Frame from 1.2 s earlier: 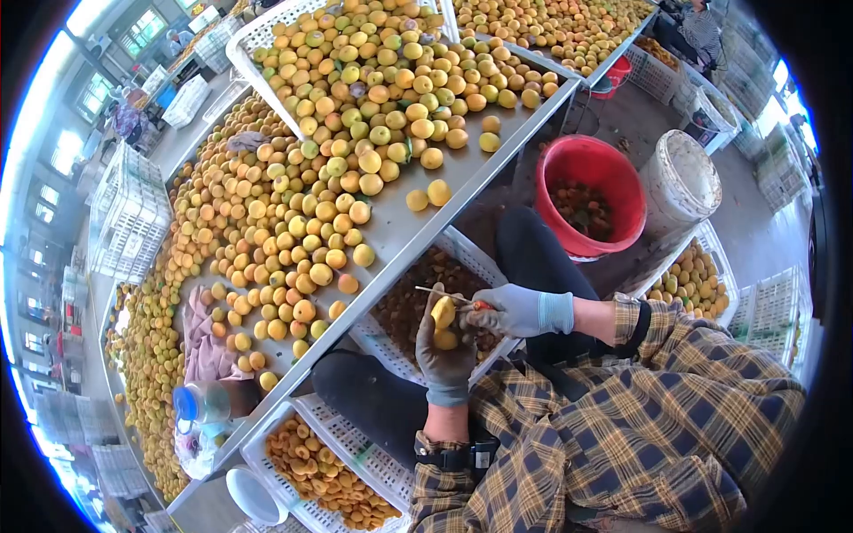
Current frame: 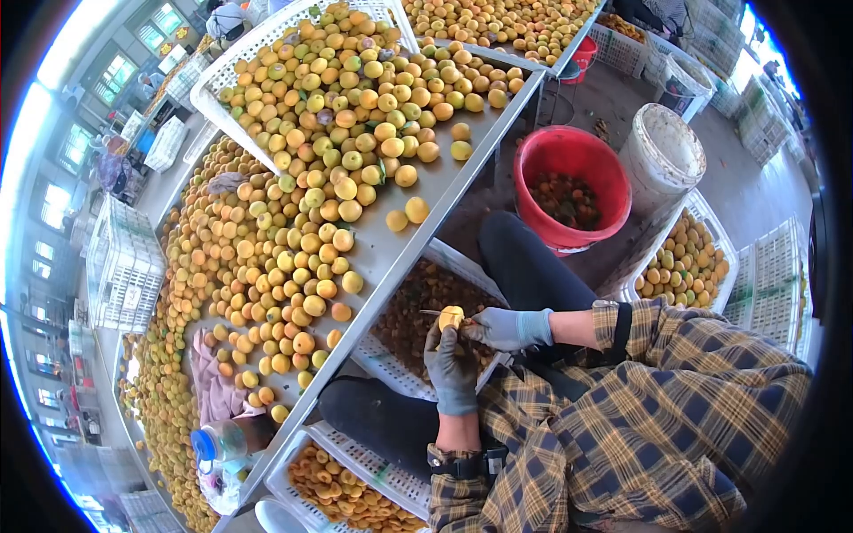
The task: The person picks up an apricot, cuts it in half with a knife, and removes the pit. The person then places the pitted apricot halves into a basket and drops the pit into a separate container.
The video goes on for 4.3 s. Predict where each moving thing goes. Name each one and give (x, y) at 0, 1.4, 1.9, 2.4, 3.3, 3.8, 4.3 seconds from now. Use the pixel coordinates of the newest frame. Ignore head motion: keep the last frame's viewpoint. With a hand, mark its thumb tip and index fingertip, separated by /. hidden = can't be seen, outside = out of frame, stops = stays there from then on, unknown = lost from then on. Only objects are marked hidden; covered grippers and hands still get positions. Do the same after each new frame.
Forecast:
left hand: (446, 329)/(448, 316) (441, 330)/(444, 313) (441, 326)/(444, 309) (447, 326)/(439, 313) (435, 330)/(439, 319) (474, 302)/(476, 290) (456, 312)/(462, 298)
right hand: (461, 334)/(474, 336) (478, 333)/(490, 337) (459, 335)/(472, 336) (470, 341)/(480, 339) stops

